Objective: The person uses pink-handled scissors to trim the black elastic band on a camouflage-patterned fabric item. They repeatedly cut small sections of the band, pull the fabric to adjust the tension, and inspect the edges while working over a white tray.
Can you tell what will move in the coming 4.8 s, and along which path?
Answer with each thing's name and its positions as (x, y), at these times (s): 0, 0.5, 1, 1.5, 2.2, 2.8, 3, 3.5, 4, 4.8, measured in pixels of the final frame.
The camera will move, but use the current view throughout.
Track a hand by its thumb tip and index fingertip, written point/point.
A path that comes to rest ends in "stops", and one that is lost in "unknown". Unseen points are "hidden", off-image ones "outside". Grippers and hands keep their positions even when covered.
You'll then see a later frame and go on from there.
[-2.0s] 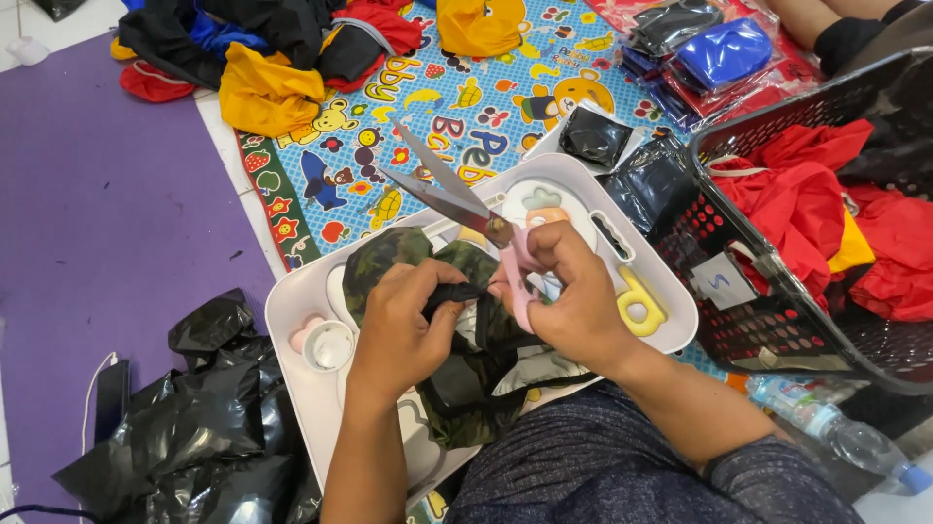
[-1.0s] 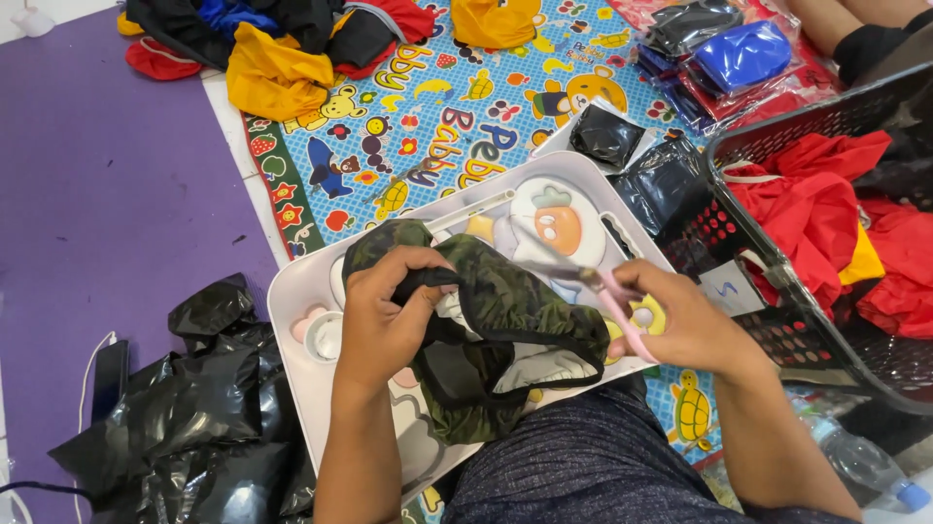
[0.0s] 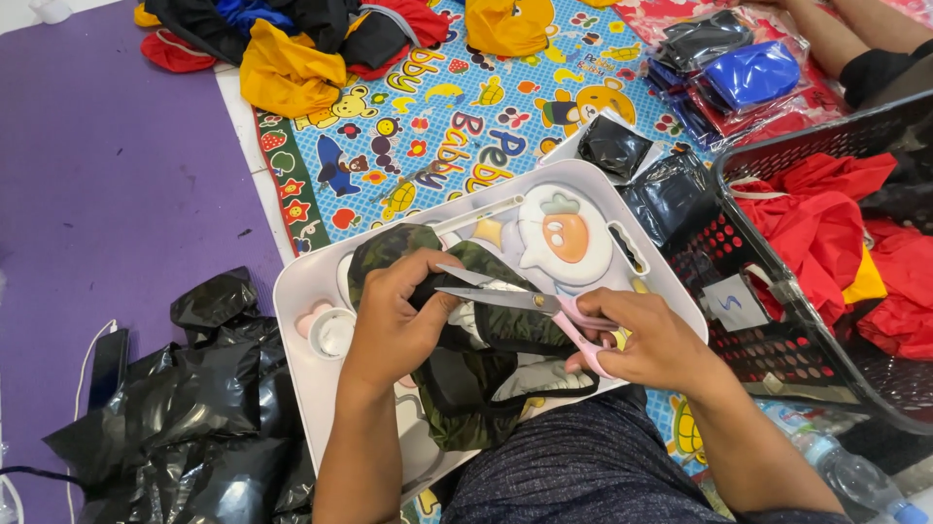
pink-handled scissors: (542, 303) (593, 292) (585, 296) (566, 305) (514, 245) (741, 187) (768, 182) (680, 233) (570, 293) (577, 292)
camouflage fabric cover with black elastic: (469, 338) (478, 335) (477, 333) (473, 333) (479, 334) (489, 331) (494, 332) (491, 328) (481, 330) (476, 327)
left hand: (459, 285)/(465, 281) (467, 288)/(475, 284) (465, 285)/(476, 281) (453, 298)/(475, 286) (482, 293)/(501, 281) (476, 305)/(490, 290) (482, 304)/(491, 303) (471, 299)/(484, 268) (473, 285)/(451, 263) (465, 290)/(454, 258)
right hand: (578, 357)/(580, 327) (590, 341)/(606, 321) (610, 350)/(617, 302) (610, 331)/(603, 304) (502, 309)/(531, 274) (730, 258)/(754, 232) (760, 243)/(789, 225) (649, 313)/(684, 262) (626, 338)/(607, 302) (627, 337)/(615, 313)

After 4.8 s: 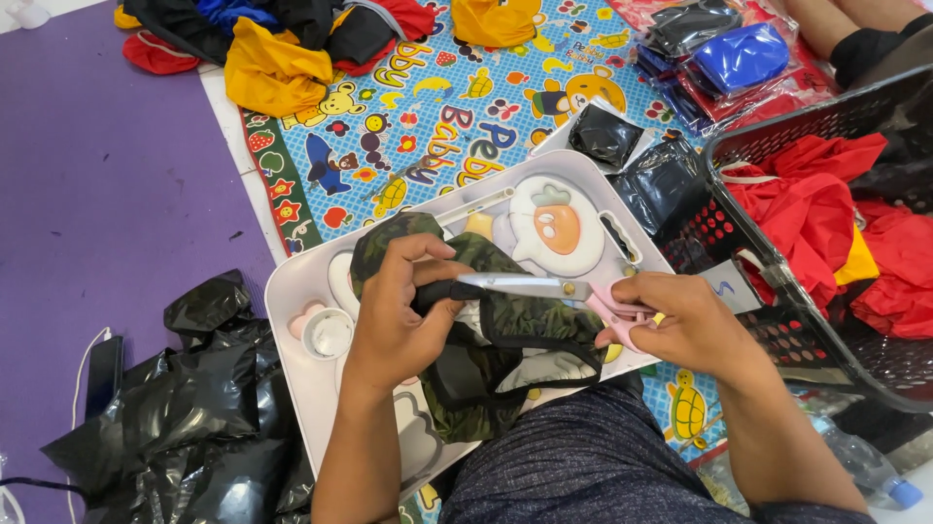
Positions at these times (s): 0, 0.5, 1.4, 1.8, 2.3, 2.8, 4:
pink-handled scissors: (571, 290) (575, 300) (507, 217) (525, 229) (560, 288) (556, 295) (585, 238)
camouflage fabric cover with black elastic: (469, 327) (468, 333) (468, 348) (473, 346) (477, 348) (478, 348) (479, 336)
left hand: (458, 290)/(446, 258) (458, 282)/(450, 270) (471, 293)/(462, 304) (467, 280)/(473, 283) (451, 278)/(456, 277) (456, 289)/(466, 276) (476, 300)/(474, 302)
right hand: (621, 334)/(609, 309) (587, 368)/(593, 325) (492, 290)/(512, 252) (513, 316)/(539, 269) (592, 343)/(599, 307) (593, 340)/(596, 311) (548, 317)/(575, 268)

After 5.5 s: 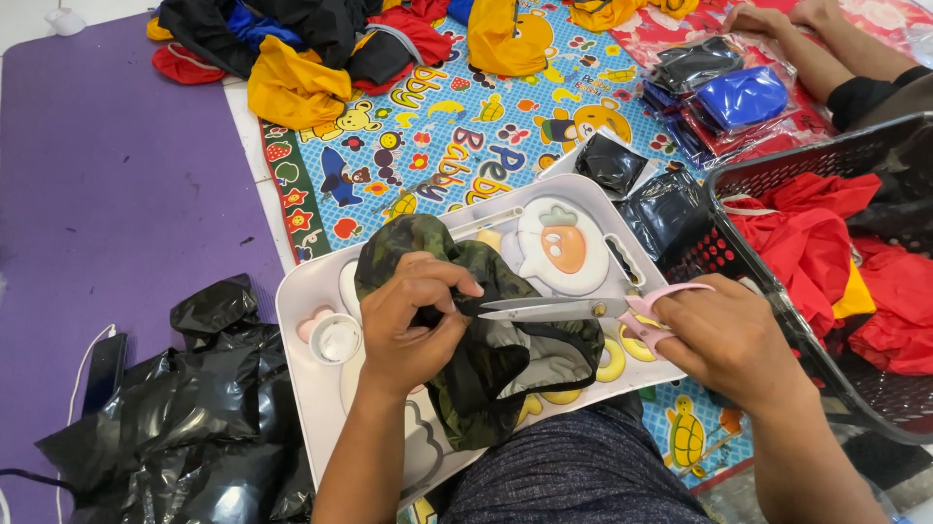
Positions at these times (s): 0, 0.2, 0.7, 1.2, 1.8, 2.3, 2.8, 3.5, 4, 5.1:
pink-handled scissors: (601, 309) (600, 309) (594, 310) (597, 306) (587, 310) (589, 306) (589, 311) (590, 313) (664, 259) (573, 289)
left hand: (466, 312)/(446, 313) (461, 311)/(445, 310) (460, 310)/(442, 312) (464, 307)/(442, 305) (462, 305)/(442, 311) (463, 306)/(440, 313) (462, 307)/(443, 313) (462, 306)/(440, 317) (456, 300)/(450, 307) (464, 272)/(469, 303)
right hand: (648, 334)/(653, 313) (648, 335)/(651, 313) (640, 327)/(645, 317) (645, 341)/(643, 315) (638, 343)/(635, 322) (637, 330)/(640, 318) (639, 346)/(638, 316) (638, 340)/(638, 324) (642, 332)/(654, 298) (584, 338)/(597, 322)

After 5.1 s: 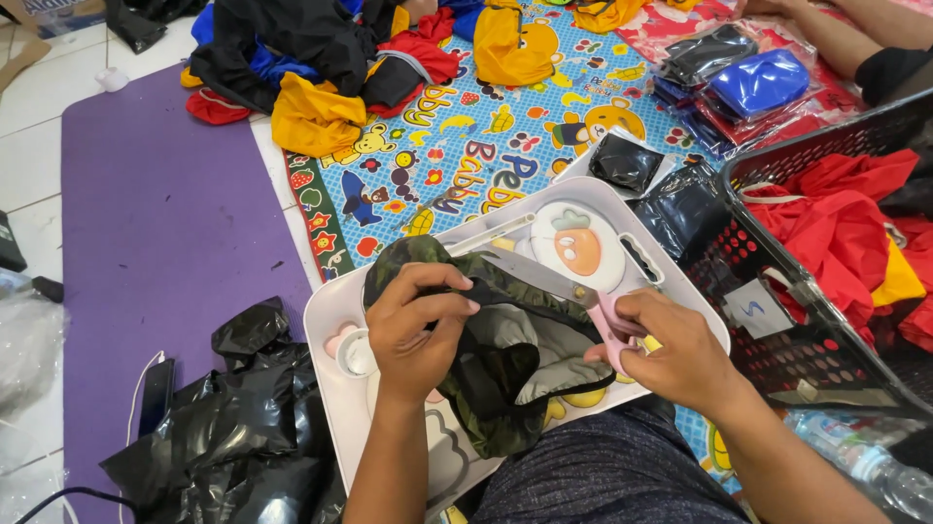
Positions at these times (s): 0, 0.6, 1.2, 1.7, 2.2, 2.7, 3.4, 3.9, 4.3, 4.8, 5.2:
pink-handled scissors: (582, 295) (515, 231) (591, 194) (564, 195) (583, 210) (607, 253) (631, 293) (642, 280) stops
camouflage fabric cover with black elastic: (488, 342) (498, 344) (504, 330) (504, 317) (494, 314) (473, 312) (476, 323) (478, 322) (500, 289) (482, 277) (501, 277)
left hand: (468, 287)/(473, 317) (498, 311)/(473, 299) (481, 297)/(480, 277) (506, 297)/(498, 262) (427, 296)/(465, 280) (393, 284)/(417, 266) (429, 295)/(436, 293) (464, 301)/(465, 305) (438, 311)/(425, 315) (382, 290)/(363, 306) (467, 296)/(422, 281)
right hand: (599, 343)/(610, 326) (519, 296)/(542, 274) (551, 256)/(575, 238) (535, 273)/(550, 248) (550, 271)/(570, 251) (618, 304)/(624, 287) (646, 346)/(659, 330) (499, 304)/(503, 295) (563, 295)/(577, 296) (568, 298)/(590, 301) (550, 282)/(566, 286)

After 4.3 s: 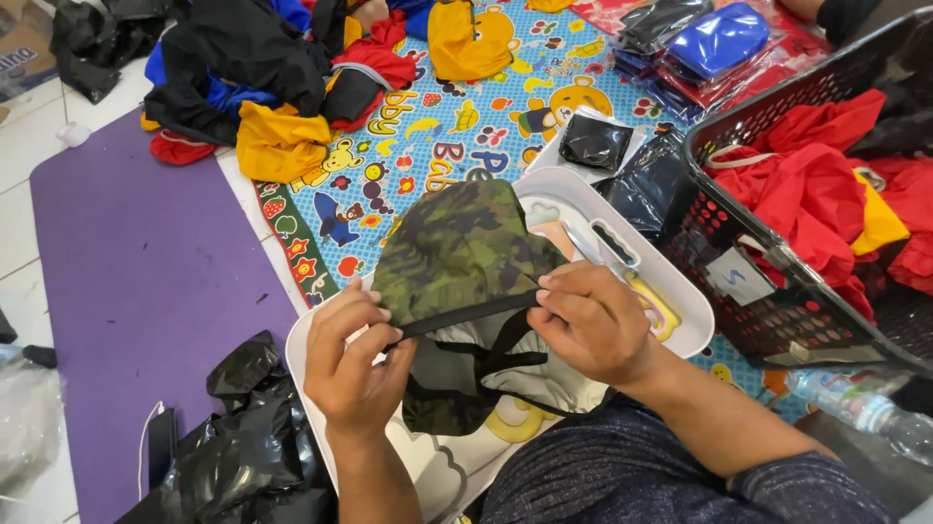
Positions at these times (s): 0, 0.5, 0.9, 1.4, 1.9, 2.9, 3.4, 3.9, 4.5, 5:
camouflage fabric cover with black elastic: (469, 298) (450, 288) (470, 286) (466, 288) (445, 296) (444, 288) (444, 295) (429, 289) (444, 290) (428, 295)
left hand: (411, 327)/(394, 335) (353, 312)/(333, 332) (438, 308)/(389, 300) (435, 307)/(440, 296) (392, 306)/(410, 328) (372, 286)/(400, 304) (340, 290)/(357, 311) (355, 298)/(376, 305) (373, 300)/(404, 307) (328, 308)/(358, 329)
right hand: (537, 296)/(547, 297) (542, 299)/(561, 301) (521, 284)/(535, 288) (486, 317)/(492, 312) (499, 284)/(490, 288) (502, 297)/(501, 308) (527, 317)/(534, 328) (514, 322)/(521, 325) (506, 294)/(507, 286) (547, 280)/(541, 284)

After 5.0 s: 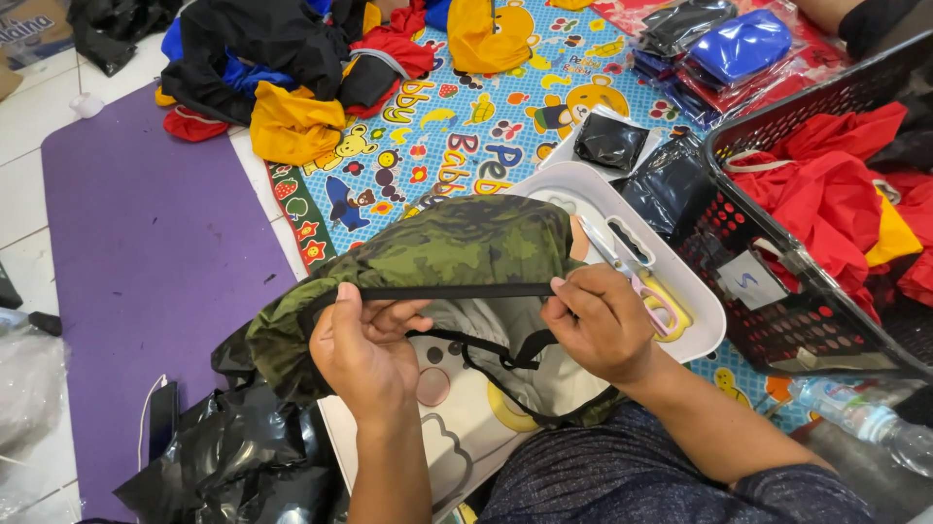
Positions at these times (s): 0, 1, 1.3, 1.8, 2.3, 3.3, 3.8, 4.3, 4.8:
camouflage fabric cover with black elastic: (437, 284) (441, 283) (445, 285) (424, 280) (426, 285) (429, 269) (418, 274) stops
left hand: (337, 292)/(366, 314) (366, 291)/(411, 305) (364, 296)/(408, 295) (273, 304)/(307, 304) (267, 306)/(298, 308) (490, 309)/(384, 251) (477, 293)/(398, 245) (464, 291)/(386, 245) (469, 297)/(391, 254)
right hand: (556, 275)/(550, 279) (541, 276)/(539, 284) (518, 286)/(527, 284) (558, 274)/(554, 288) (547, 283)/(554, 303) (513, 309)/(517, 284) (515, 310)/(525, 289) (514, 313)/(526, 294) (509, 309)/(517, 301)

